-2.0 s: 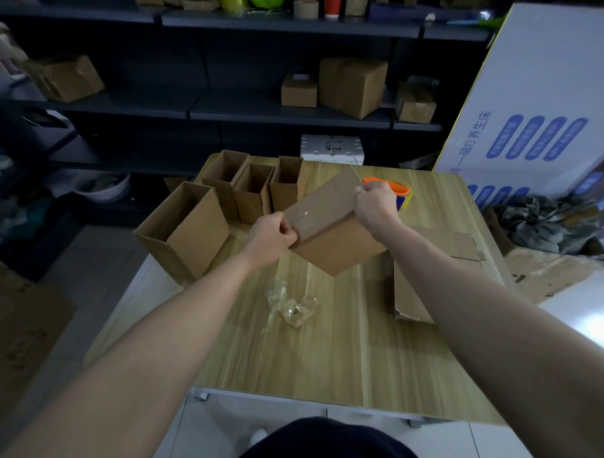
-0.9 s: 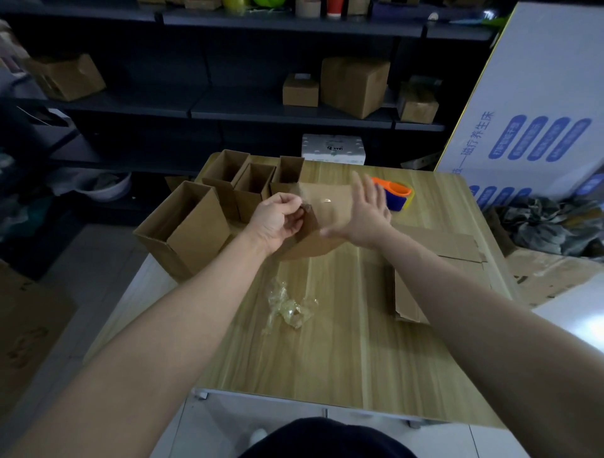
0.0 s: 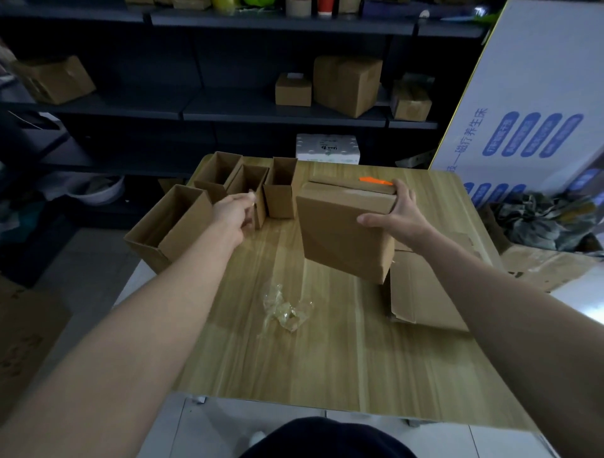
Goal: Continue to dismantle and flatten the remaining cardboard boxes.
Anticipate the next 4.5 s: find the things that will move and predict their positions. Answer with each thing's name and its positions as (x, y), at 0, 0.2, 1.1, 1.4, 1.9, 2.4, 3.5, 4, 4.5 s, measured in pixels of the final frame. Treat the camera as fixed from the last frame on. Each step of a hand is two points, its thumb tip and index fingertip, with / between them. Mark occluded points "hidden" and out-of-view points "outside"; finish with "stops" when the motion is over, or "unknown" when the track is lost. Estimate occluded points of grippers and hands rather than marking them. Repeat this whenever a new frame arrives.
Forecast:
brown cardboard box: (345, 227) (347, 229) (331, 239) (320, 242) (308, 243) (297, 245) (317, 244) (318, 245) (326, 254)
crumpled wad of clear tape: (287, 310) (287, 310) (279, 304) (273, 306) (263, 295) (267, 299) stops
left hand: (254, 197)/(256, 198) (266, 220)/(268, 218) (268, 294)/(274, 281) (259, 303)/(268, 301) (251, 292)/(252, 284) (242, 263)/(246, 253) (311, 218)/(312, 215) (310, 212)/(311, 216) (335, 214)/(325, 201)
right hand: (358, 218)/(391, 179) (352, 223)/(386, 178) (333, 240)/(358, 184) (324, 243)/(346, 185) (314, 244)/(334, 187) (301, 249)/(317, 190) (316, 254)/(319, 181) (316, 255)/(315, 181) (317, 253)/(331, 176)

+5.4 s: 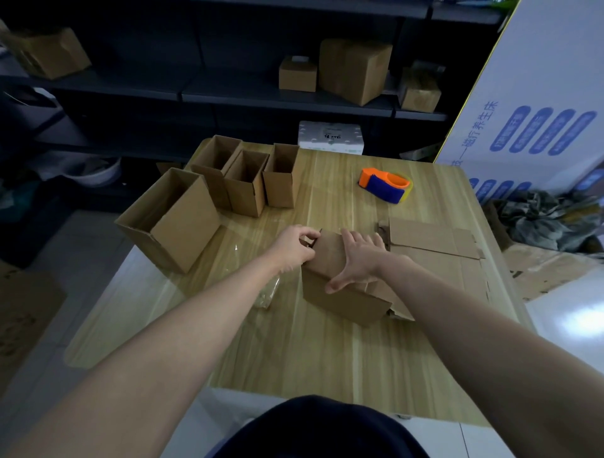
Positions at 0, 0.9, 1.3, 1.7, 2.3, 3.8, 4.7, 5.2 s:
brown cardboard box: (342, 280) (347, 281) (349, 276) (327, 230) (330, 233) (344, 215) (311, 215) (311, 221)
crumpled wad of clear tape: (265, 294) (265, 294) (265, 294) (265, 294) (265, 294) (265, 294) (256, 299) (249, 304)
strip of clear tape: hidden hidden (318, 236) (310, 226) (297, 210) (250, 202) hidden hidden
left hand: (309, 252)/(321, 235) (329, 245)/(328, 250) (309, 227)/(314, 231) (322, 196)/(321, 192) (258, 187)/(259, 185) (224, 204)/(222, 204) (250, 285)/(244, 280) (249, 211)/(250, 219)
right hand: (324, 288)/(343, 224) (331, 291)/(347, 232) (335, 284)/(351, 229) (334, 249)/(340, 179) (347, 266)/(361, 205) (348, 221)/(387, 170) (316, 221)/(349, 163) (315, 223)/(346, 165)

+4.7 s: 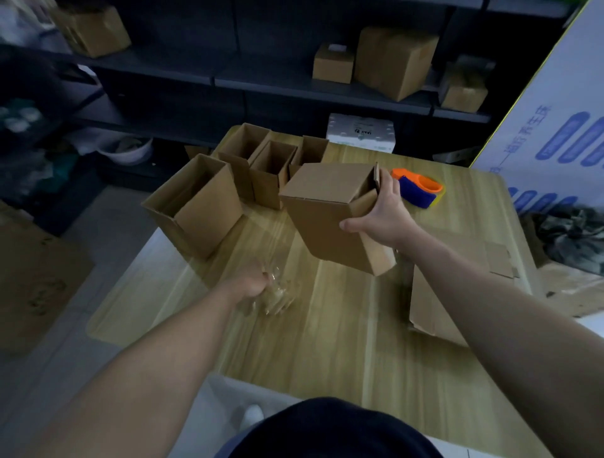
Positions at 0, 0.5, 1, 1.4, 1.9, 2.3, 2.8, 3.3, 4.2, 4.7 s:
brown cardboard box: (336, 215) (336, 222) (339, 209) (365, 244) (375, 249) (391, 242) (385, 209) (380, 203) (444, 254) (476, 291)
left hand: (267, 279)/(261, 273) (272, 205)/(273, 214) (302, 186)/(303, 190) (319, 189)/(306, 186) (366, 214)/(357, 182) (371, 195)/(366, 194) (336, 164)/(340, 187) (330, 164)/(337, 164) (392, 205)/(386, 218) (427, 291)/(415, 263)
right hand: (341, 223)/(382, 164) (340, 225)/(379, 167) (376, 192)/(393, 175) (415, 183)/(420, 212) (383, 183)/(393, 211) (385, 172)/(390, 191) (401, 193)/(469, 182) (404, 213)/(430, 204) (478, 240)/(488, 248) (494, 304)/(501, 291)

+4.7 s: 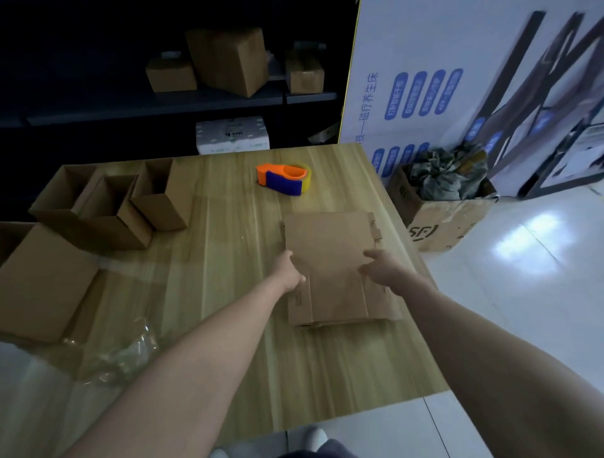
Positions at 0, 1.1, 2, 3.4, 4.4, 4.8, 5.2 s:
brown cardboard box: (335, 266) (317, 250) stops
brown cardboard box: (38, 281) (45, 272) (73, 236) (223, 244) (217, 266) (222, 263) (226, 260)
strip of clear tape: hidden hidden hidden (158, 241) (154, 257) (145, 258) (124, 248)
left hand: (305, 279)/(291, 254) outside outside (119, 249)/(119, 250) (128, 256)/(119, 268) (129, 255)/(121, 253) (100, 243)/(97, 251)
right hand: (359, 269)/(366, 253) (2, 299)/outside outside (211, 207)/(202, 220) (195, 217)/(190, 230) unknown

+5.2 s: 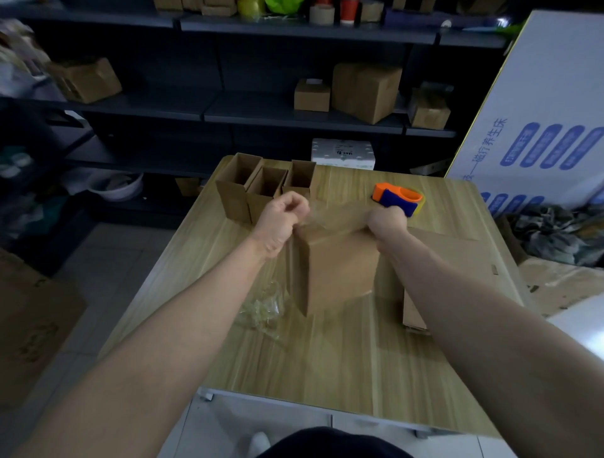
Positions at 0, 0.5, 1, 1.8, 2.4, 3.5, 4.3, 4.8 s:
brown cardboard box: (338, 257) (345, 226) (317, 252) (361, 216) (333, 218) (296, 239) (307, 234) (323, 265)
crumpled wad of clear tape: (262, 310) (262, 310) (262, 310) (262, 310) (273, 319) (256, 318) (253, 306) (253, 306)
strip of clear tape: (323, 217) (289, 233) (300, 231) hidden hidden hidden hidden hidden
left hand: (305, 210)/(308, 214) (301, 213)/(275, 217) (304, 228)/(297, 228) (223, 228)/(229, 226) (280, 313)/(282, 317) (236, 293)/(238, 291) (285, 197)/(274, 197) (297, 248)/(292, 227)
right hand: (368, 213)/(367, 214) (404, 224)/(399, 218) (325, 253)/(325, 191) (373, 238)/(388, 189) (347, 239)/(366, 195) (312, 257)/(328, 217) (319, 255)/(324, 198) (337, 255)/(344, 244)

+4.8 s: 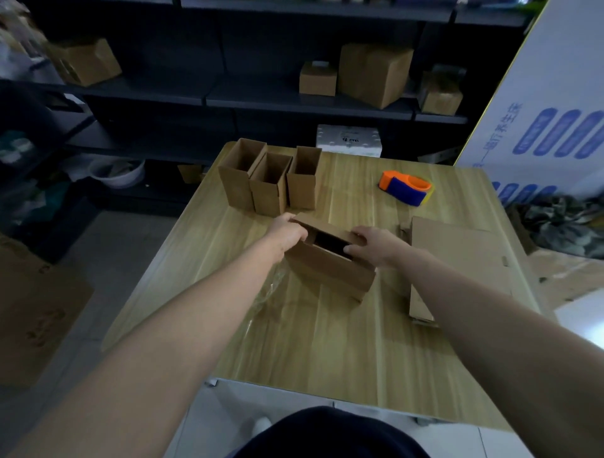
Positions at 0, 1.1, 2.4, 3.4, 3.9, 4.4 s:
brown cardboard box: (328, 255) (348, 217) (357, 241) (323, 251) stops
small brown cardboard box: (270, 183) (270, 183) (270, 183) (258, 165) (253, 173) (243, 142)
left hand: (302, 237)/(297, 216) (321, 197)/(314, 201) (328, 246)/(317, 240) (253, 188)/(259, 186) (227, 195)/(232, 187) (248, 175)/(243, 152)
right hand: (343, 245)/(351, 234) (361, 207)/(398, 188) (397, 237)/(395, 238) (274, 180)/(278, 166) (267, 181)/(268, 180) (278, 131)/(289, 130)

